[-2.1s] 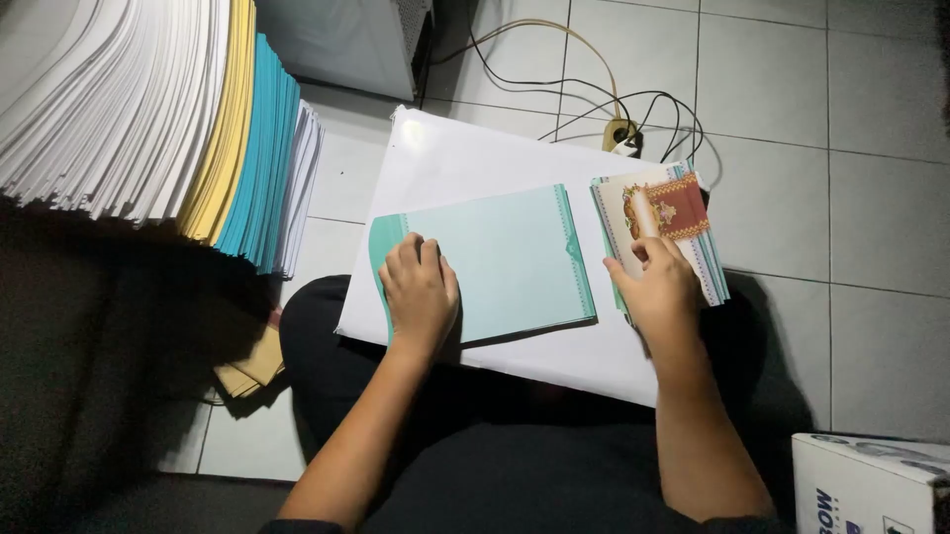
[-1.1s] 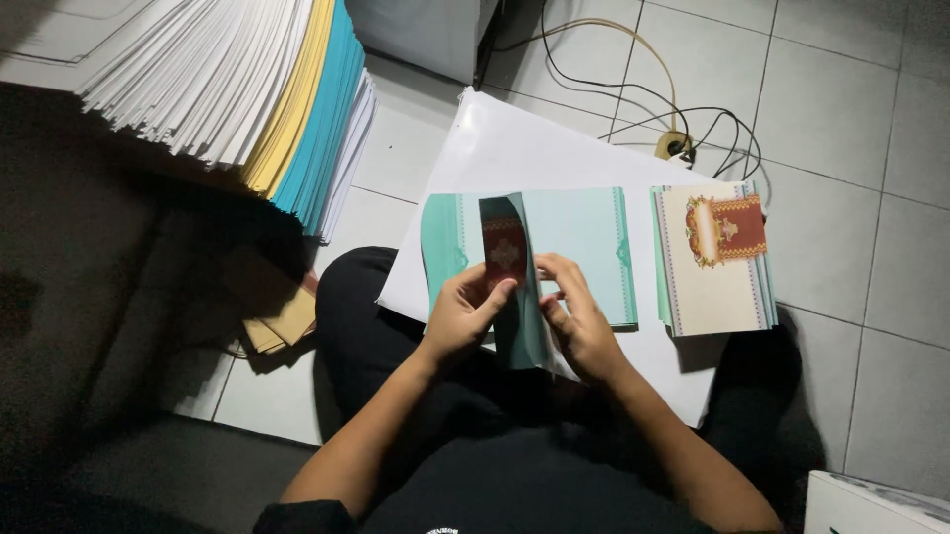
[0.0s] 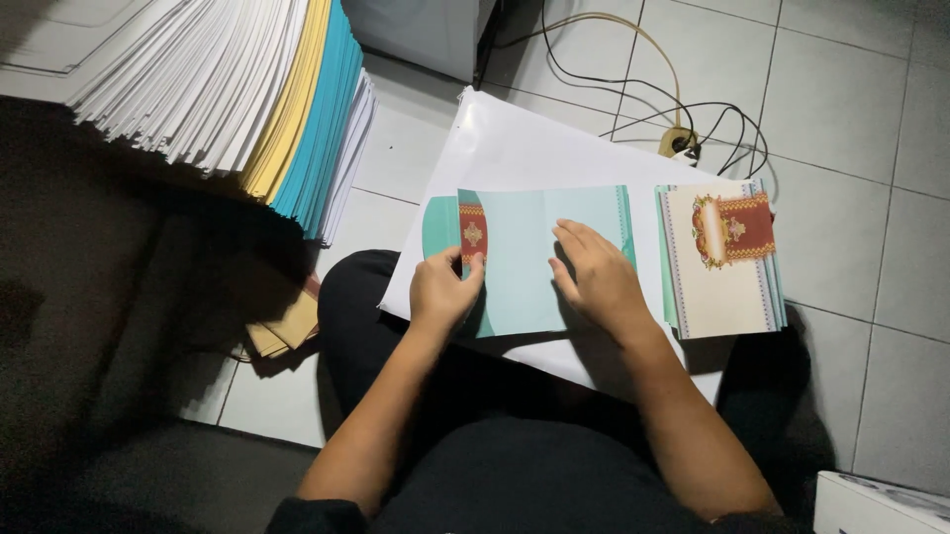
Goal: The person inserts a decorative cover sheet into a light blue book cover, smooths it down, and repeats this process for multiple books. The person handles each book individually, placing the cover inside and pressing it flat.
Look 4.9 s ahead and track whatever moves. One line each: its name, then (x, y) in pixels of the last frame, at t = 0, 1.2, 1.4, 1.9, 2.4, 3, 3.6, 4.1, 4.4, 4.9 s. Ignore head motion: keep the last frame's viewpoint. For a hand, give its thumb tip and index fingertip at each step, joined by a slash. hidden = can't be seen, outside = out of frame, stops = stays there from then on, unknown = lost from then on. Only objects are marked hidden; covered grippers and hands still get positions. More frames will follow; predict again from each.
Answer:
left hand: (479, 260)/(474, 264) (481, 273)/(440, 224) (442, 275)/(427, 237) (491, 256)/(458, 231) (482, 238)/(482, 195) (509, 236)/(485, 193) (514, 237)/(485, 193) (513, 234)/(484, 192) (515, 236)/(485, 192) (518, 277)/(495, 231)
right hand: (552, 260)/(554, 231) (533, 255)/(537, 211) (534, 254)/(537, 211) (531, 271)/(538, 233) (535, 342)/(537, 264) (518, 238)/(531, 193) (521, 258)/(530, 213) (556, 284)/(590, 242) (531, 263)/(541, 219) (522, 235)/(535, 192)

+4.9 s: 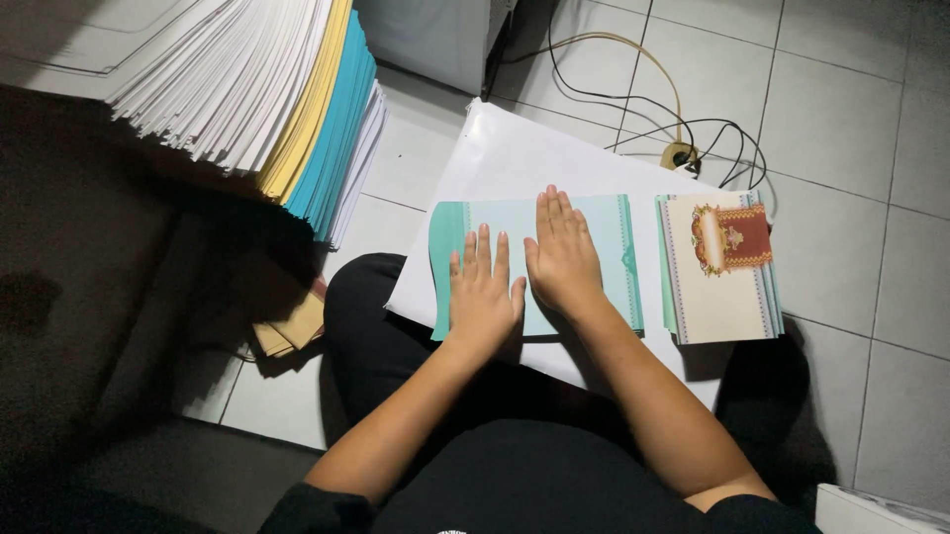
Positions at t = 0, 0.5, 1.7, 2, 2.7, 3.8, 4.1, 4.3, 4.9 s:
cream and teal folded card with red ornament: (720, 267) (720, 267) (720, 267) (720, 267) (710, 266) (518, 289) (534, 283) (549, 276) (550, 268)
left hand: (523, 281)/(502, 236) (517, 245)/(483, 205) (520, 246)/(488, 203) (518, 247)/(486, 205) (522, 261)/(523, 235) (527, 301)/(497, 256) (517, 283)/(500, 246) (466, 278)/(456, 235) (478, 273)/(456, 256)
right hand: (528, 240)/(541, 200) (528, 271)/(536, 228) (530, 281)/(541, 236) (604, 298)/(606, 273) (742, 274)/(741, 286) (539, 309)/(536, 266) (561, 306)/(584, 317) (621, 292)/(631, 276) (630, 286)/(657, 243)

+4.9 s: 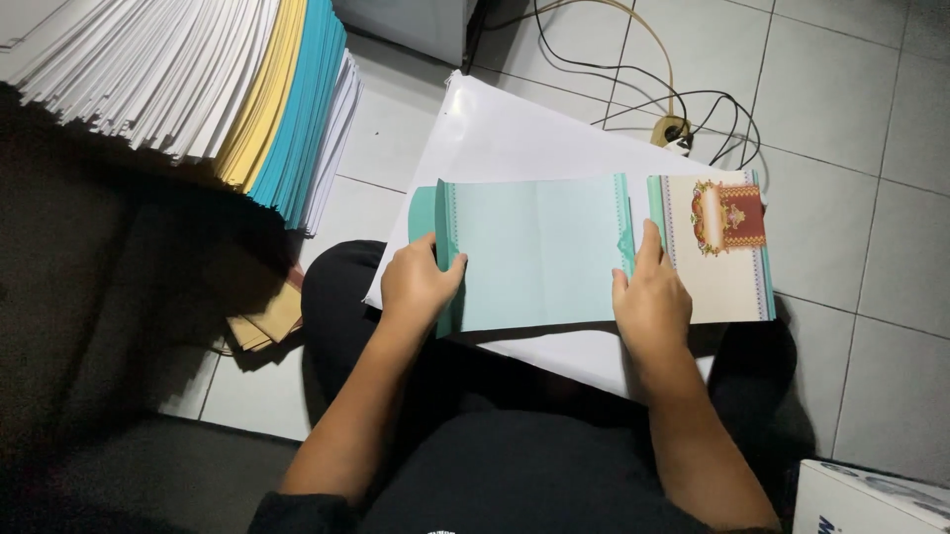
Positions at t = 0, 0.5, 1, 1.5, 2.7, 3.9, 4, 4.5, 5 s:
left hand: (462, 262)/(438, 243) (459, 259)/(440, 253) (442, 243)/(424, 213) (458, 229)/(462, 181) (504, 248)/(476, 202) (494, 238)/(455, 201) (492, 240)/(457, 202) (486, 241)/(471, 204) (626, 472)/(654, 433)
right hand: (621, 272)/(650, 226) (520, 260)/(532, 212) (523, 262)/(526, 218) (521, 336)/(528, 244) (514, 246)/(526, 199) (546, 251)/(580, 204) (531, 260)/(543, 210) (521, 250)/(528, 201) (519, 252)/(525, 202)

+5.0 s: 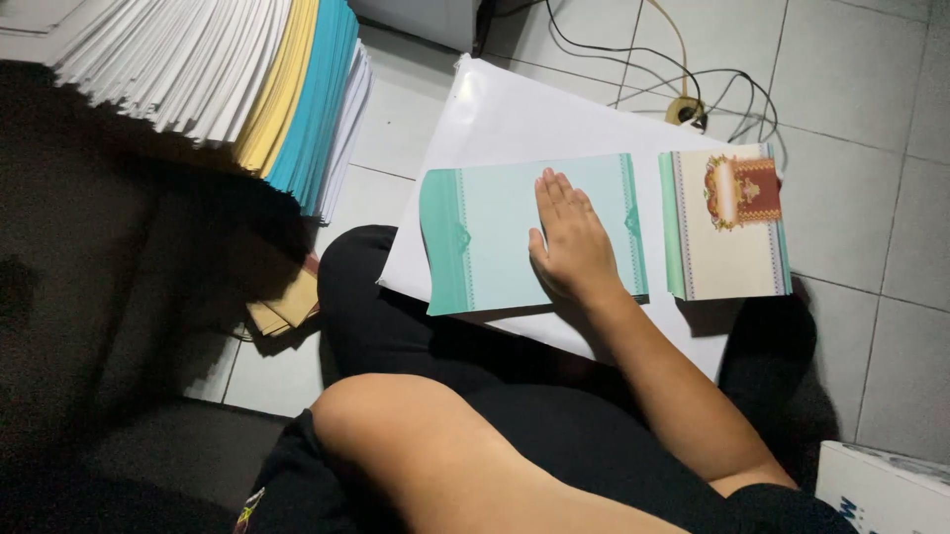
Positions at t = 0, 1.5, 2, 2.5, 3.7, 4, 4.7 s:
cream and teal folded card with red ornament: (729, 224) (729, 224) (728, 222) (735, 206) (551, 244) (554, 233) (550, 233)
left hand: (639, 421)/(667, 387) (541, 255)/(501, 208) (539, 252)/(502, 207) (508, 246)/(503, 223) (494, 238)/(494, 237) (473, 231)/(473, 233) (472, 232)/(470, 236)
right hand: (532, 234)/(538, 183) (663, 231)/(698, 218) (677, 227)/(697, 237) (772, 222)/(771, 244) (604, 255)/(612, 258) (619, 250)/(654, 205) (544, 248)/(546, 205)

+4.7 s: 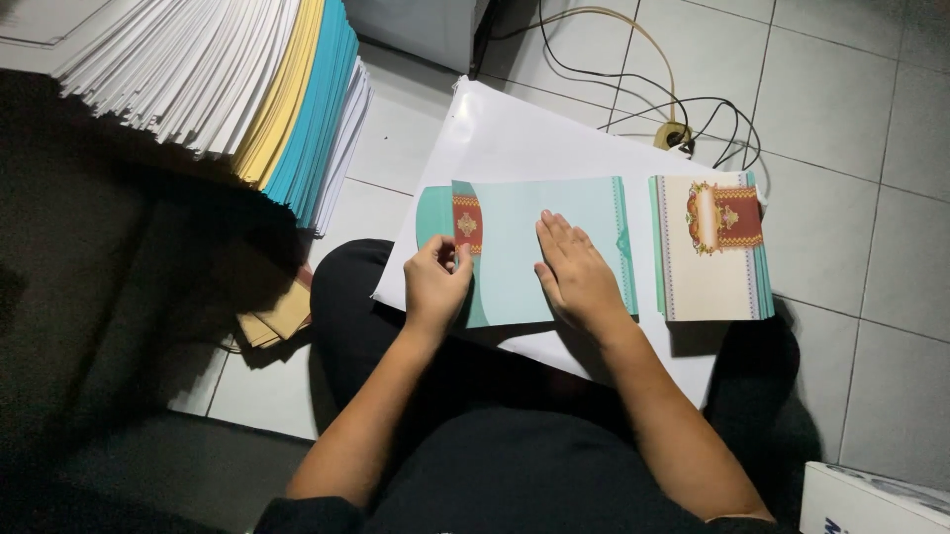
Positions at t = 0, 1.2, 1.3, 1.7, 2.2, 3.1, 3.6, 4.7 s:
left hand: (464, 250)/(462, 254) (460, 236)/(456, 211) (474, 232)/(466, 199) (484, 231)/(475, 191) (505, 226)/(482, 188) (508, 228)/(482, 189) (492, 227)/(461, 191) (492, 228)/(459, 189)
right hand: (534, 266)/(536, 225) (525, 335)/(519, 234) (524, 333)/(520, 234) (517, 311)/(528, 229) (526, 276)/(532, 229) (518, 242)/(520, 198) (518, 247)/(525, 200) (514, 223)/(530, 177)

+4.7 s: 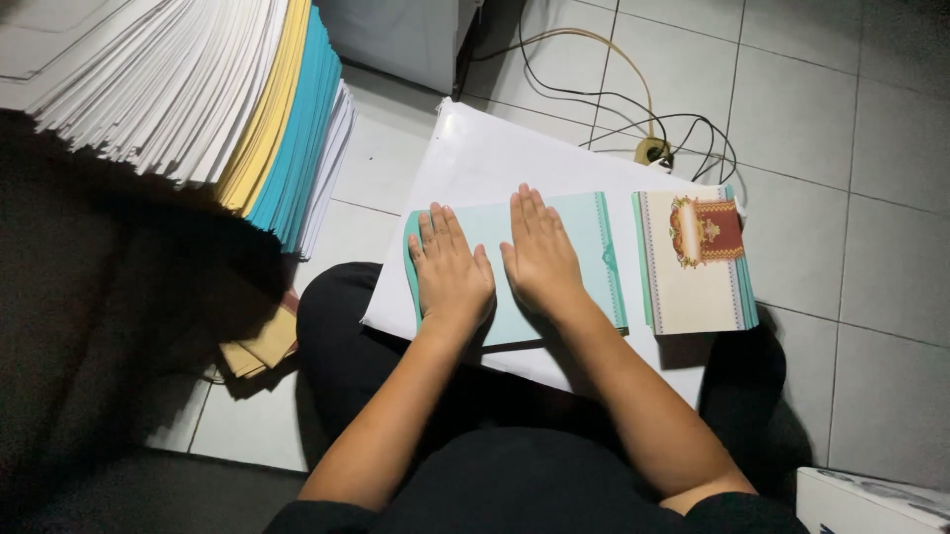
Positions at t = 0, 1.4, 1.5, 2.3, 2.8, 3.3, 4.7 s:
cream and teal folded card with red ornament: (692, 261) (692, 261) (692, 261) (692, 261) (692, 261) (692, 261) (713, 251)
left hand: (481, 250)/(446, 213) (481, 252)/(445, 214) (481, 250)/(445, 214) (485, 251)/(447, 214) (535, 263)/(526, 222) (499, 263)/(471, 219) (464, 268)/(474, 245)
right hand: (503, 245)/(516, 199) (499, 272)/(507, 225) (514, 244)/(529, 201) (528, 254)/(548, 212) (550, 276)/(557, 234) (517, 242)/(527, 200) (742, 277)/(742, 284)

